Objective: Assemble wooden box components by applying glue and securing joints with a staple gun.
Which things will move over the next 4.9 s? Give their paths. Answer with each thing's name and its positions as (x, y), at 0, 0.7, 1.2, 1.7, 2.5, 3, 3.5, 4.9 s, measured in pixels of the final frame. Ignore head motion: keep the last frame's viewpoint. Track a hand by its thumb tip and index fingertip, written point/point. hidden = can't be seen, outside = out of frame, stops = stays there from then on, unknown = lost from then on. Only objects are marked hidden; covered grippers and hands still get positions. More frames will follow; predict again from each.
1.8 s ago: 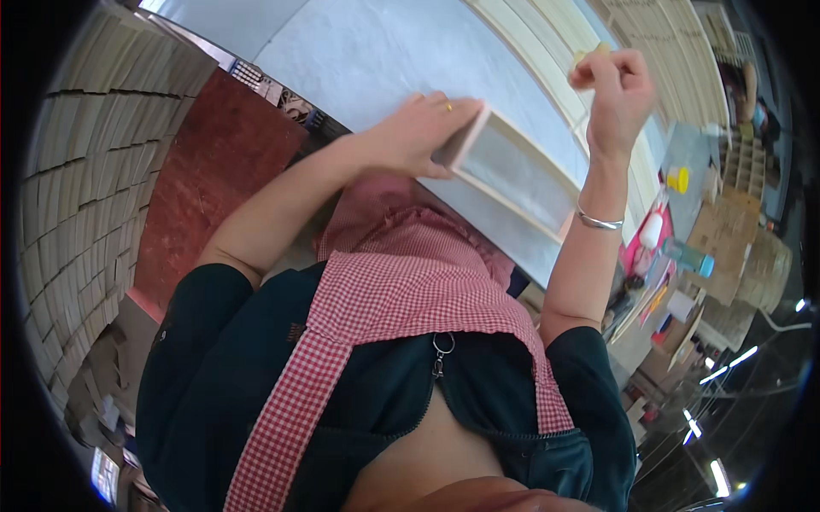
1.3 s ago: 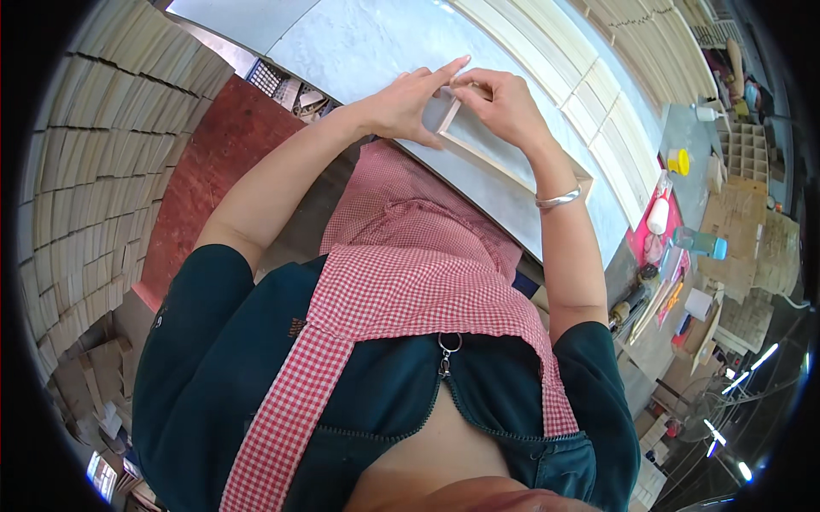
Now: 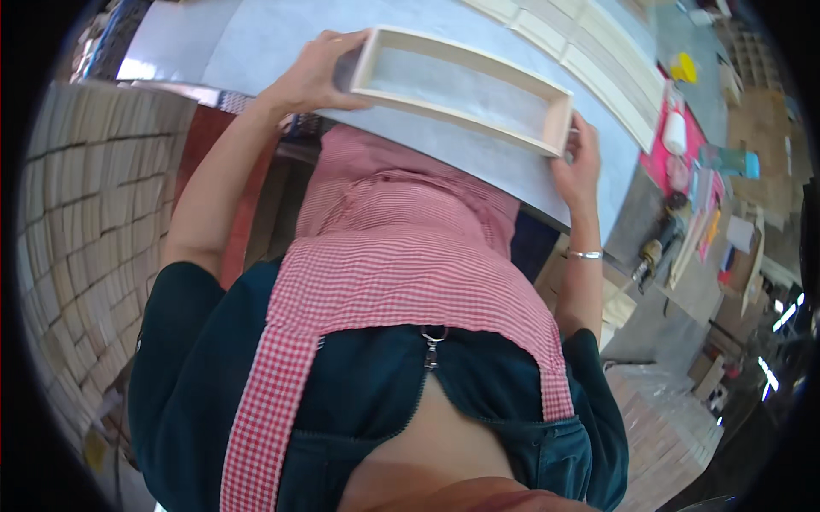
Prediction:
rectangular wooden box frame: (463, 90) (451, 92) (497, 93) (525, 79) (496, 105) (497, 84) (514, 92) (511, 105)
white glue bottle with red nozzle: (675, 131) (675, 131) (675, 131) (675, 131) (686, 134) (554, 127) (515, 111) (610, 147)
left hand: (359, 100)/(373, 30) (341, 83)/(348, 79) (375, 27)/(376, 55) (408, 32)/(406, 42) (369, 118)/(367, 92) (433, 100)/(433, 59) (438, 101)/(436, 62) (430, 99)/(432, 62)
right hand: (551, 149)/(560, 112) (557, 146)/(549, 135) (631, 126)/(597, 121) (631, 137)/(609, 135) (677, 127)/(683, 147) (560, 135)/(591, 117) (506, 120)/(550, 90) (602, 148)/(639, 147)

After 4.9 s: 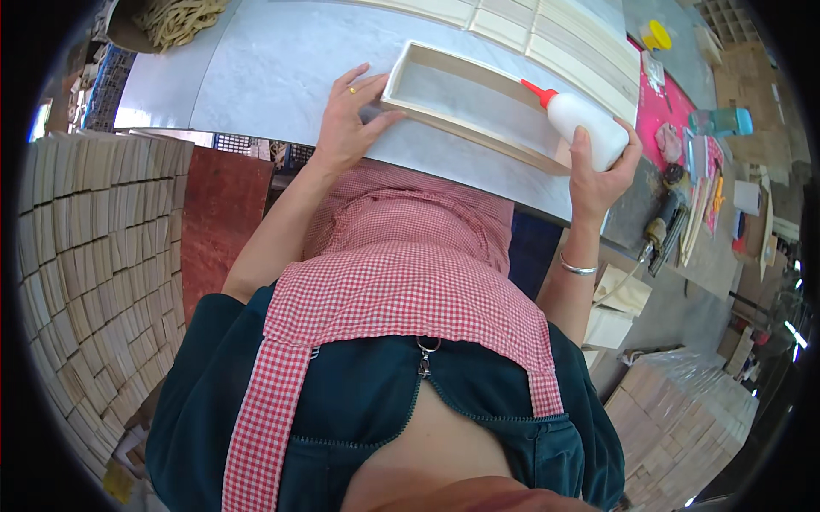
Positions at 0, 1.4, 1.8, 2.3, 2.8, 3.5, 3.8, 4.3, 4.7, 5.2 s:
rectangular wooden box frame: (480, 105) (488, 98) (486, 96) (485, 101) (485, 103) (444, 97) (433, 83) (439, 74) (478, 97) (466, 125)
white glue bottle with red nozzle: (584, 127) (558, 173) (473, 130) (566, 185) (618, 224) (646, 160) (654, 141) (662, 114) stops
flat wooden panel: hidden hidden hidden hidden hidden hidden (597, 360) (571, 358) (593, 380) (473, 104)
left hand: (399, 115)/(395, 78) (398, 111)/(394, 76) (404, 115)/(398, 78) (402, 112)/(396, 78) (394, 111)/(389, 76) (354, 110)/(347, 77) (350, 100)/(339, 73) (358, 91)/(346, 69) (385, 112)/(380, 80) (393, 113)/(385, 91)
right hand: (577, 130)/(615, 121) (553, 183)/(590, 163) (466, 139)/(510, 110) (562, 188)/(598, 175) (617, 225)/(643, 223) (652, 93)/(669, 104) (655, 178)/(661, 183) (547, 348)/(541, 364) (580, 364)/(579, 374) (552, 167)/(555, 116)

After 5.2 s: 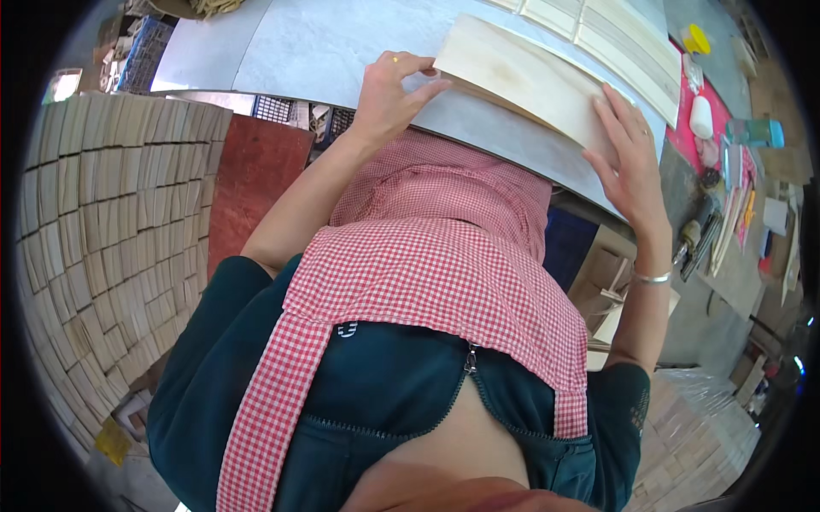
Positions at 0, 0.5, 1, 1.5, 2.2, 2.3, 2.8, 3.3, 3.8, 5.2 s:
rectangular wooden box frame: (515, 102) (516, 98) (524, 106) (532, 109) (535, 100) stops
flat wooden panel: (525, 79) (523, 74) (540, 83) (544, 88) (539, 84) stops
thin wooden strip: hidden hidden hidden hidden hidden hidden hidden hidden (731, 223) (556, 45)
left hand: (444, 84)/(436, 62) (446, 76)/(437, 57) (439, 75)/(431, 58) (425, 71)/(421, 58) (381, 66)/(375, 39) (380, 67)/(375, 42) (367, 68)/(361, 47) (365, 69)/(363, 48) (334, 69)/(332, 72) (470, 11)/(471, 4)
right hand: (598, 150)/(603, 98) (590, 126)/(584, 82) (610, 128)/(616, 97) (618, 159)/(618, 164) (634, 313)/(624, 334) (629, 309)/(618, 331) (585, 346)/(574, 357) (571, 366)/(565, 367) (714, 253)/(715, 253) (641, 95)/(639, 87)

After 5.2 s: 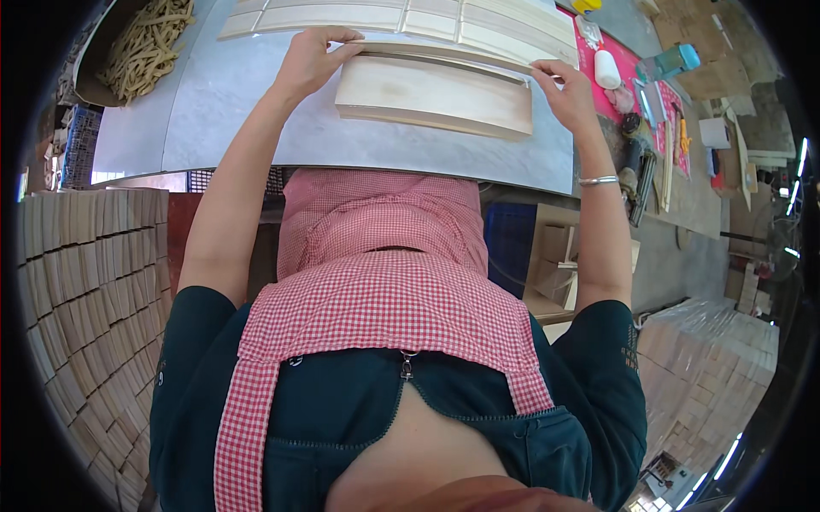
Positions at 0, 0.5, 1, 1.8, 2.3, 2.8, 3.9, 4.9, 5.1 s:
left hand: (356, 45)/(356, 38) (358, 50)/(357, 43) (357, 49)/(357, 43) (355, 45)/(353, 40) (354, 46)/(351, 44) (356, 49)/(352, 51) (339, 71)/(334, 68) (476, 136)/(491, 94) (471, 134)/(486, 94)
right hand: (536, 73)/(534, 66) (534, 81)/(530, 74) (533, 79)/(531, 72) (533, 79)/(530, 74) (533, 81)/(530, 78) (537, 86)/(535, 83) (528, 105)/(527, 99) (518, 114)/(523, 103) (520, 113)/(524, 100)

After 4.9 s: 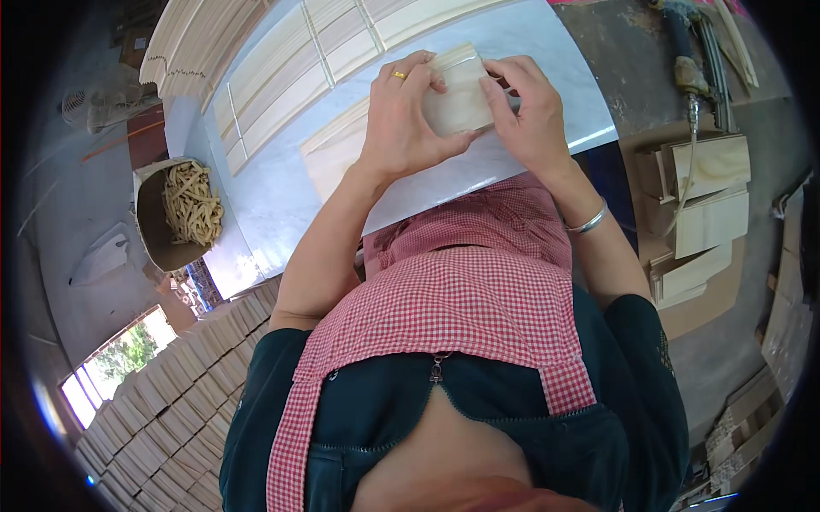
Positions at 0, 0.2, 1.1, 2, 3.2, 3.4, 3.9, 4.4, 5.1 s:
rectangular wooden box frame: (397, 128) (399, 127) (403, 128) (400, 135) (409, 138) stops
thin wooden strip: (365, 106) (365, 105) (368, 100) (371, 101) (386, 107) (386, 106) (386, 101) stops
yellow pneumatic staple gun: (689, 54) (689, 54) (689, 54) (686, 33) (611, 115) (611, 118) (599, 79) (588, 41) (555, 14)
left hand: (465, 136)/(443, 87) (460, 136)/(438, 91) (464, 137)/(440, 93) (469, 126)/(441, 94) (483, 125)/(462, 88) (483, 125)/(462, 87) unknown
right hand: (487, 86)/(486, 68) (490, 83)/(485, 64) (504, 88)/(499, 74) (666, 47)/(685, 32) (583, 174)/(600, 176) (579, 175)/(597, 179) (568, 142)/(591, 156) (559, 108)/(581, 118) (536, 72)/(564, 80)

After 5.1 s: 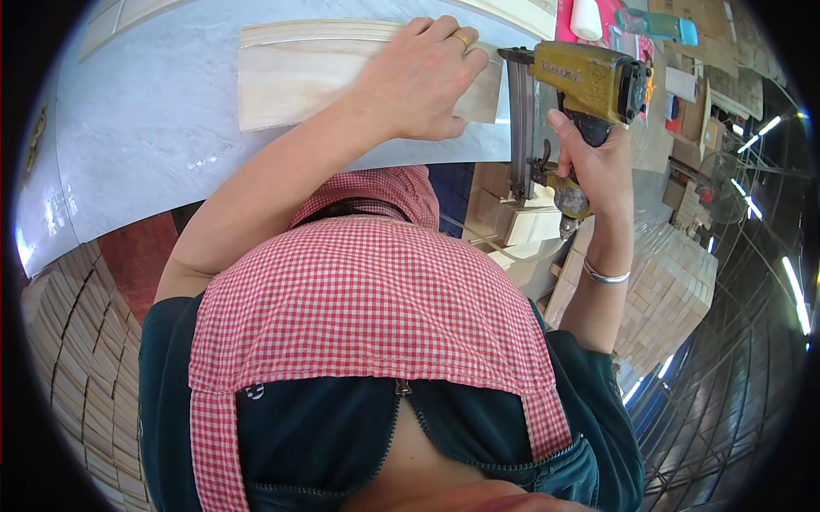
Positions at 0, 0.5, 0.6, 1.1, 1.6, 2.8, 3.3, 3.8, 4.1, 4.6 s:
rectangular wooden box frame: (368, 79) (369, 83) (369, 83) (414, 79) (420, 84) (380, 81) (377, 78) (379, 85) (374, 83) (383, 81)
flat wooden panel: (365, 79) (368, 80) (368, 80) (413, 76) (419, 78) (379, 77) (374, 71) (378, 81) (372, 78) (385, 75)
thin wooden strip: (365, 29) (400, 34) (400, 34) (424, 30) (430, 36) (389, 34) (386, 30) (379, 28) stops
yellow pneumatic staple gun: (579, 87) (599, 118) (595, 133) (547, 156) (534, 163) (414, 164) (405, 151) (377, 106) (383, 87) (399, 24)
left hand: (453, 99)/(466, 60) (384, 77)/(392, 30) (295, 102)/(303, 43) (349, 114)/(341, 56) (358, 109)/(345, 54) (336, 118)/(330, 64) (340, 105)/(326, 51) (342, 110)/(328, 49) (338, 100)/(328, 41) (350, 29)/(326, 30)
right hand: (553, 118)/(559, 130) (562, 133)/(565, 150) (563, 149)/(565, 166) (520, 180)/(528, 185) (505, 188)/(516, 185) (424, 202)/(440, 177) (418, 188)/(437, 176) (410, 157)/(433, 144) (417, 140)/(443, 135) (433, 87)/(466, 86)

